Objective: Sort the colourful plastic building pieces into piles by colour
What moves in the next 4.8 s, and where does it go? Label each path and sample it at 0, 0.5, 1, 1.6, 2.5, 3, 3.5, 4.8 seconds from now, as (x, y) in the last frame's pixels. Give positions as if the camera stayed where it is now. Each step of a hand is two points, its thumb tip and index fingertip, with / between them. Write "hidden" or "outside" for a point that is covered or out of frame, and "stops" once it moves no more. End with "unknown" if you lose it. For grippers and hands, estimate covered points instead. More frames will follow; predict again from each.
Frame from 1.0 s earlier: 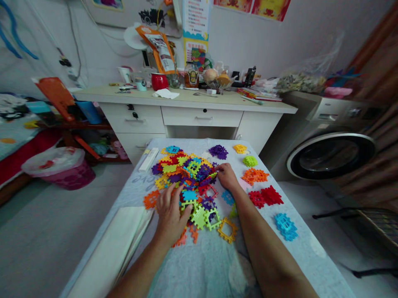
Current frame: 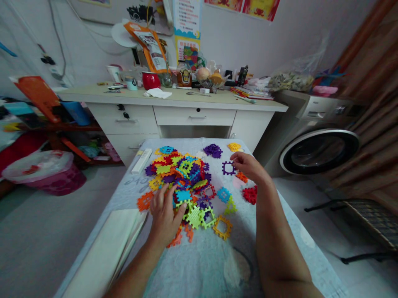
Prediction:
purple square frame piece: (228, 168) (225, 161) (211, 149) (212, 150) hidden hidden hidden hidden
red square grid piece: hidden hidden hidden (201, 169) (222, 164) (266, 190) (260, 191) (265, 193)
blue square grid piece: (223, 195) (223, 195) (223, 195) (223, 195) (223, 195) (223, 195) (223, 195) (238, 192)
right hand: (234, 165)/(230, 162) (229, 159)/(230, 158) (216, 150)/(221, 149) (201, 171)/(200, 167) (226, 161)/(223, 159) (269, 187)/(266, 185) (261, 189)/(259, 188) (237, 200)/(235, 185)

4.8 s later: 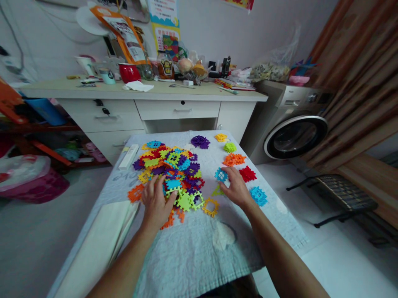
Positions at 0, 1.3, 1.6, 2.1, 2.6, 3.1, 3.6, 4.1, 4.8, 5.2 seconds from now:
blue square grid piece: (221, 175) (254, 194) stops
green triangle piece: (218, 190) (218, 190) (208, 190) (209, 186) (219, 149) stops
small purple piece: hidden hidden hidden hidden hidden hidden hidden (193, 167) (201, 147) (198, 139)
right hand: (221, 182)/(219, 170) (213, 197)/(208, 183) (211, 192)/(207, 185) (211, 191)/(208, 184) (221, 152)/(218, 148) (223, 148)/(218, 146) (220, 156)/(215, 156) (191, 172)/(194, 165) (200, 152)/(203, 150) (200, 141)/(201, 138)

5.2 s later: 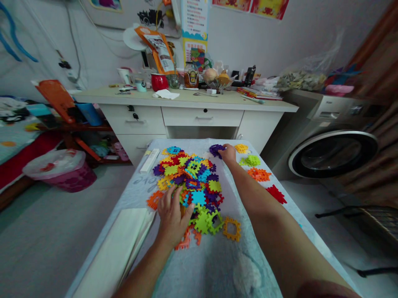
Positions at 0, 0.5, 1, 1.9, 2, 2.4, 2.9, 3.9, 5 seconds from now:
purple toothed piece: hidden (204, 167) (202, 169) (222, 153) (220, 151) (219, 148) (218, 150) hidden hidden
small yellow piece: hidden hidden hidden hidden hidden hidden hidden (208, 166) (219, 175)
left hand: (191, 203)/(183, 188) (183, 199)/(175, 187) (192, 204)/(184, 188) stops
right hand: (221, 151)/(222, 147) (219, 160)/(217, 158) (197, 176)/(197, 161) (220, 159)/(221, 153) (219, 155)/(221, 150) (222, 151)/(222, 146) (204, 165)/(205, 165) (210, 165)/(210, 164) (218, 159)/(219, 159)

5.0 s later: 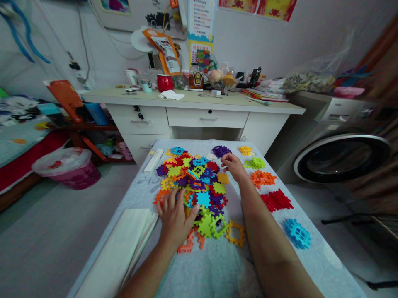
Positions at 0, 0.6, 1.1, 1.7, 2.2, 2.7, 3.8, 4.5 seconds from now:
small yellow piece: (223, 177) (223, 175) (225, 173) (238, 152) (242, 150) (245, 149) stops
right hand: (222, 161)/(223, 160) (227, 174)/(225, 172) (230, 172)/(229, 170) (239, 156)/(239, 156) unknown

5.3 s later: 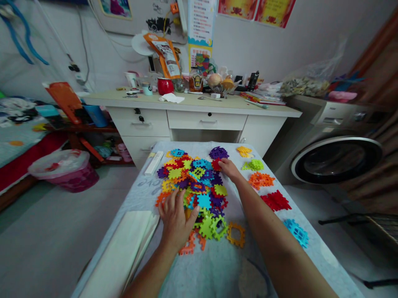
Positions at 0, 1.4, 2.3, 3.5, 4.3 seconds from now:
solid red square piece: (216, 165) (269, 203) stops
solid green square piece: (220, 190) (220, 190) (220, 193) (245, 167) (245, 167)
right hand: (219, 163)/(220, 166) (274, 198)/(271, 190) (224, 199)/(221, 191) (240, 179)/(239, 176) (222, 204)/(218, 200)

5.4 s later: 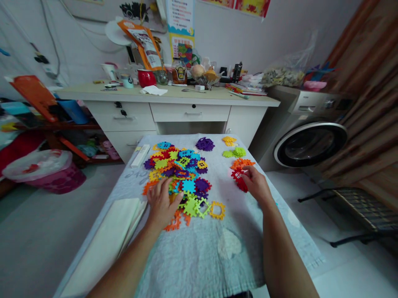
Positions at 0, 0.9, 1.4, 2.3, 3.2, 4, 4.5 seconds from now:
red toothed piece: (238, 173) (247, 182) (247, 182) hidden hidden hidden hidden
purple square piece: (202, 186) (202, 186) (202, 187) (209, 146) (204, 144) stops
left hand: (180, 192)/(172, 179) (180, 192)/(173, 180) (181, 194)/(175, 180) (181, 193)/(175, 181) (187, 199)/(176, 179) (193, 214)/(185, 182) (192, 213)/(184, 182)
right hand: (243, 175)/(241, 170) (223, 180)/(220, 177) (203, 192)/(199, 184) (213, 147)/(213, 149) (209, 154)/(207, 151) (202, 175)/(204, 164) (210, 161)/(210, 164)

